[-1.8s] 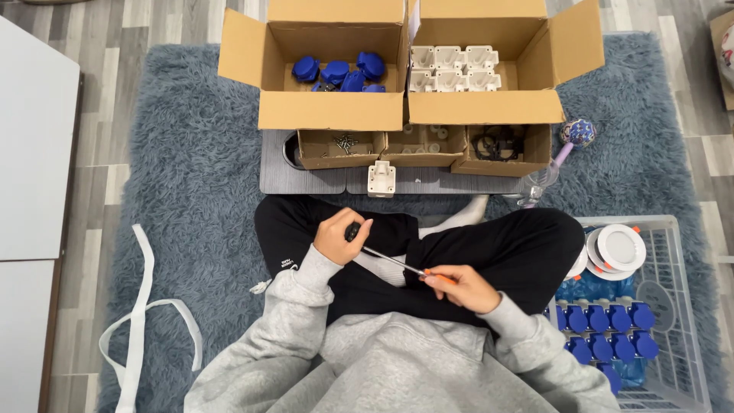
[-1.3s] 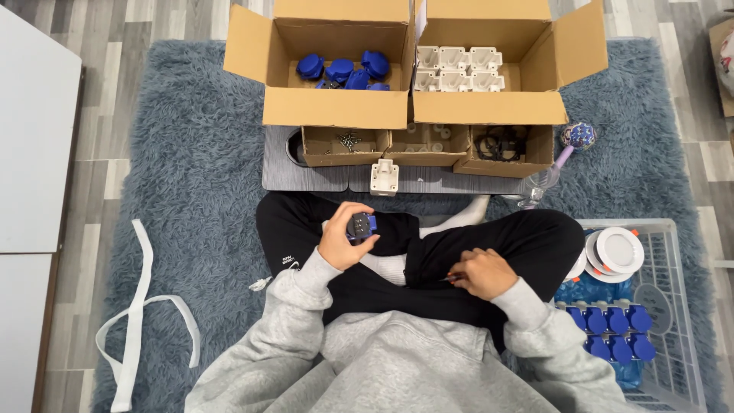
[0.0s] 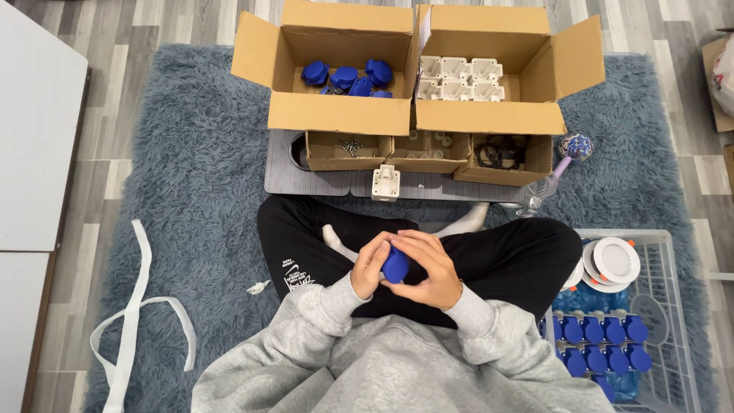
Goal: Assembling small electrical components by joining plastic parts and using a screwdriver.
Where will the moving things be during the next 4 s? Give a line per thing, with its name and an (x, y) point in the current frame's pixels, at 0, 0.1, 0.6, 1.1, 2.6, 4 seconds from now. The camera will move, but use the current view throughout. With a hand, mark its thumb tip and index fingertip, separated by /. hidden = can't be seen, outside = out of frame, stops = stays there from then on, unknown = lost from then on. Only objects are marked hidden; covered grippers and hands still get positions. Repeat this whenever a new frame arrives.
left hand: (385, 245)/(405, 248) (383, 242)/(402, 250) (385, 247)/(398, 270) (382, 247)/(400, 275) (380, 240)/(398, 258) (379, 237)/(402, 256)
right hand: (381, 277)/(391, 239) (383, 284)/(393, 242) (422, 267)/(406, 254) (421, 262)/(403, 258) (385, 293)/(394, 253) (378, 287)/(388, 249)

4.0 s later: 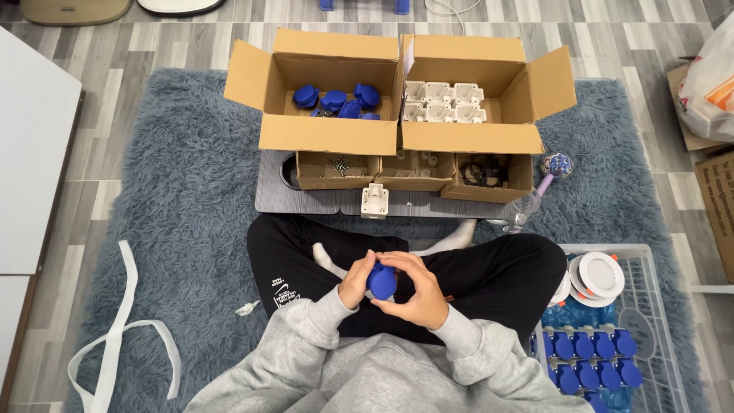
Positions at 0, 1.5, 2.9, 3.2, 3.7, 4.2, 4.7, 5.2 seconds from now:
blue lidded socket with black core: (382, 281) (386, 263) (383, 258) (377, 263) (371, 260) (356, 232) (332, 153) (329, 109)
left hand: (370, 251)/(394, 269) (397, 286)/(388, 245) (389, 277)/(380, 252) (364, 248)/(380, 248) (364, 247)/(378, 244) (366, 241)/(369, 218) (350, 168)/(337, 145) (321, 135)/(313, 117)
right hand: (371, 300)/(380, 262) (392, 270)/(392, 247) (391, 274)/(389, 250) (397, 270)/(392, 249) (400, 269)/(396, 249) (411, 265)/(406, 250) (415, 266)/(413, 254) (419, 257)/(417, 245)

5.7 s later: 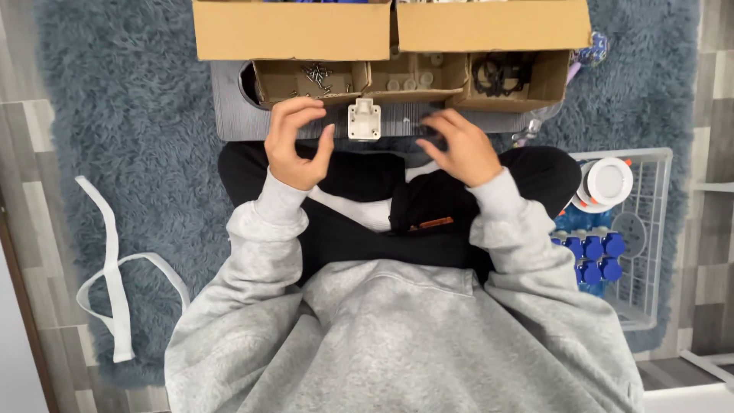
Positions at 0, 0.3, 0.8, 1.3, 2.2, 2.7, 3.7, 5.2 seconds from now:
white plastic socket housing: (364, 119) (364, 119) (376, 127) (382, 136) (384, 143) (376, 146) stops
small metal fastener: (406, 120) (400, 124) (390, 131) hidden hidden hidden hidden hidden
left hand: (333, 124)/(326, 113) (361, 141)/(350, 119) (388, 148)/(365, 107) (397, 152)/(367, 132) (392, 155)/(376, 122) (391, 161)/(373, 126) stops
right hand: (421, 145)/(422, 126) (406, 137)/(407, 121) (393, 132)/(390, 130) (387, 130)/(382, 128) (381, 135)/(375, 127) (379, 140)/(373, 138) stops

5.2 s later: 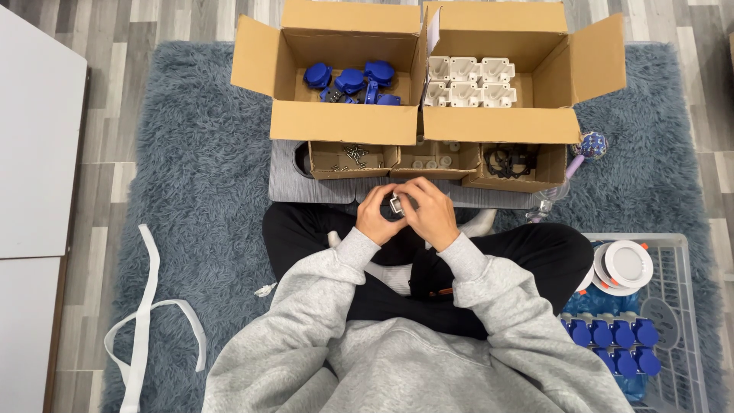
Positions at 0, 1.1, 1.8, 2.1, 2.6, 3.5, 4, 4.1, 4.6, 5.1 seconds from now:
right hand: (401, 195)/(397, 193) (401, 195)/(396, 193) (400, 198)/(395, 196) (402, 196)/(397, 194) (403, 195)/(399, 193) (430, 192)/(427, 186) (431, 190)/(426, 187) (433, 188)/(430, 184) (429, 192)/(424, 188) (424, 189)/(422, 186)

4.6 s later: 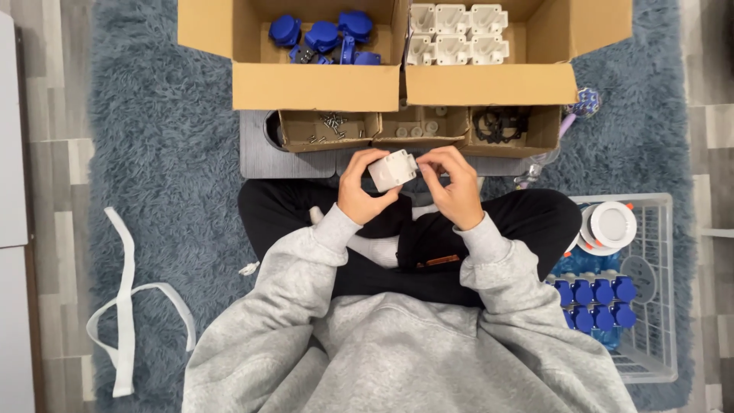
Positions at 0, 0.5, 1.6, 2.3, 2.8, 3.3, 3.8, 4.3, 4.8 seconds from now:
right hand: (422, 164)/(417, 160) (416, 160)/(414, 156) (394, 164)/(390, 163) stops

